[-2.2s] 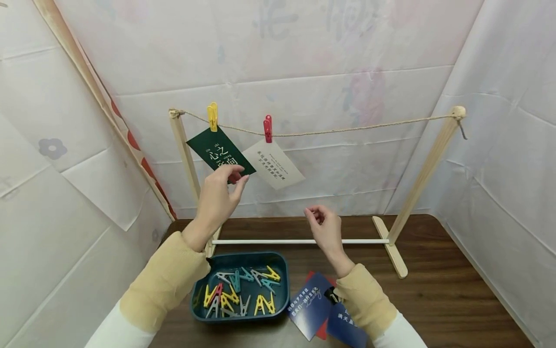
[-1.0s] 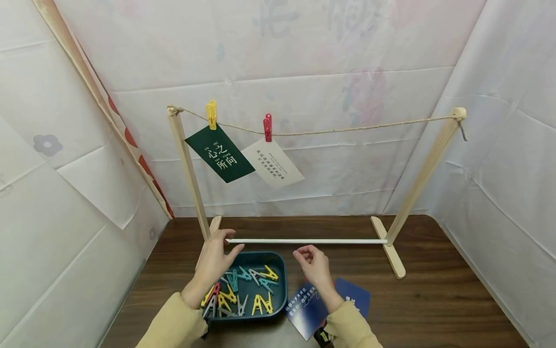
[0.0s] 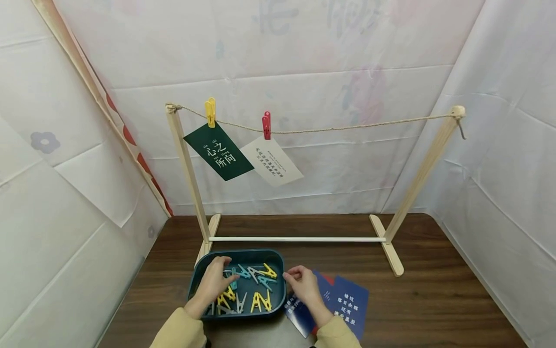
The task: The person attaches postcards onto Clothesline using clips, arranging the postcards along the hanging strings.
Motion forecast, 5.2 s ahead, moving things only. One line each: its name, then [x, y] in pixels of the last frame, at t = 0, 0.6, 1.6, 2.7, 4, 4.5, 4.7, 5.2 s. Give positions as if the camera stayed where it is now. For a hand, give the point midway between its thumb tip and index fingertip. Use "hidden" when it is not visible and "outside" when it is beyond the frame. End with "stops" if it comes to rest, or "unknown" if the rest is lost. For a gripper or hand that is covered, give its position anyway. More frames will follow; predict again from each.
light blue clothespin: [233, 284] [233, 284] [233, 284] [235, 276] [238, 270] stops
right hand: [278, 276] [275, 281] [276, 283] [275, 283] [275, 282] [278, 284] [283, 284] [301, 285]

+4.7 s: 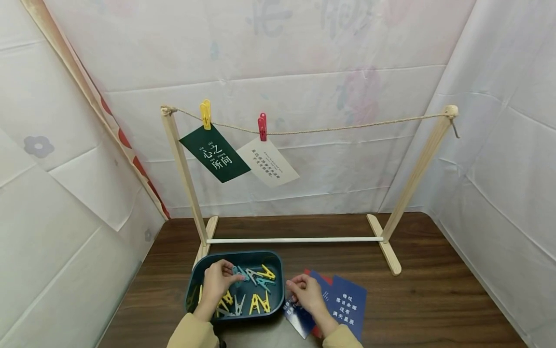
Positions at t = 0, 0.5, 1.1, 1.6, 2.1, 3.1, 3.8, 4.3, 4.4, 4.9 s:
light blue clothespin: [236, 272] [236, 270] [239, 270] [240, 272] [241, 273] [243, 276] [245, 276] [245, 276] [246, 275] [249, 272]
left hand: [230, 274] [231, 272] [234, 272] [235, 275] [236, 276] [238, 279] [239, 280] [240, 279] [241, 279] [245, 275]
right hand: [282, 285] [299, 286] [318, 294] [335, 301] [350, 307] [348, 311] [347, 316] stops

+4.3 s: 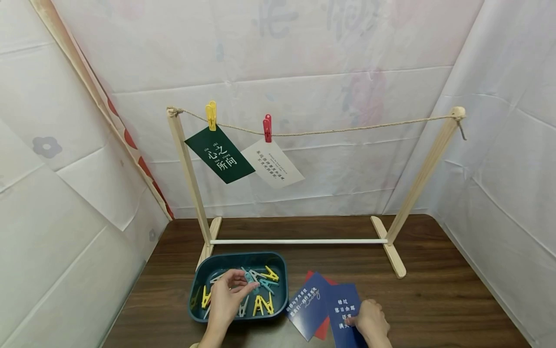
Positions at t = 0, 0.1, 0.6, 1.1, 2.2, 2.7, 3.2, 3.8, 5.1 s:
navy postcard with four lines of white text: [346, 315] [346, 315] [348, 315] [351, 314] [344, 284] [342, 264] [337, 247] [333, 224] [321, 185]
light blue clothespin: [249, 277] [250, 276] [253, 273] [261, 268] [277, 251] [286, 237] [293, 221] [294, 200] [299, 155]
left hand: [244, 280] [245, 280] [249, 276] [257, 271] [274, 255] [283, 242] [291, 225] [292, 201] [296, 150]
right hand: [351, 319] [351, 319] [352, 321] [356, 316] [351, 281] [349, 264] [347, 247] [341, 224] [332, 185]

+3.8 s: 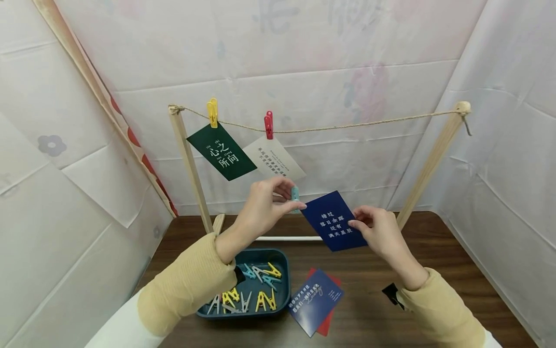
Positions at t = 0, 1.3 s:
navy postcard with four lines of white text: [334, 221] [323, 182]
light blue clothespin: [295, 197] [300, 152]
left hand: [293, 199] [297, 147]
right hand: [343, 222] [334, 182]

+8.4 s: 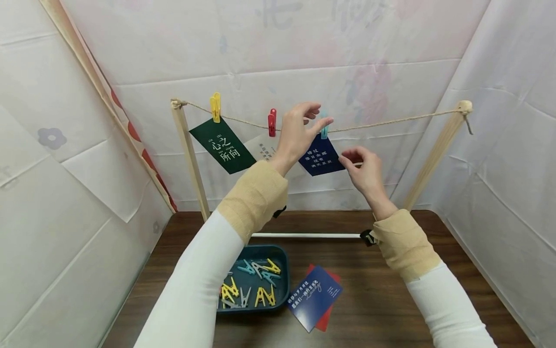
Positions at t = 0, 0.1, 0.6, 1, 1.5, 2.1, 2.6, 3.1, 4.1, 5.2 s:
left hand: [321, 112] [320, 111] [308, 123] [300, 142] [282, 168] [270, 200] [260, 224] [250, 243] [235, 262] [232, 262]
right hand: [335, 155] [336, 156] [339, 163] [335, 177] [328, 200] [319, 226] [306, 247] [296, 261] [281, 273] [279, 275]

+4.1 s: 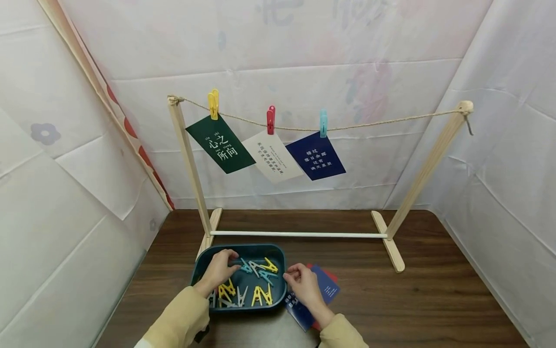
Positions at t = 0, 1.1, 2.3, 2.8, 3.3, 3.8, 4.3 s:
left hand: [231, 264] [229, 264] [230, 269] [235, 269] stops
right hand: [278, 275] [277, 277] [277, 278] [277, 278] [277, 278] [289, 279] [307, 289]

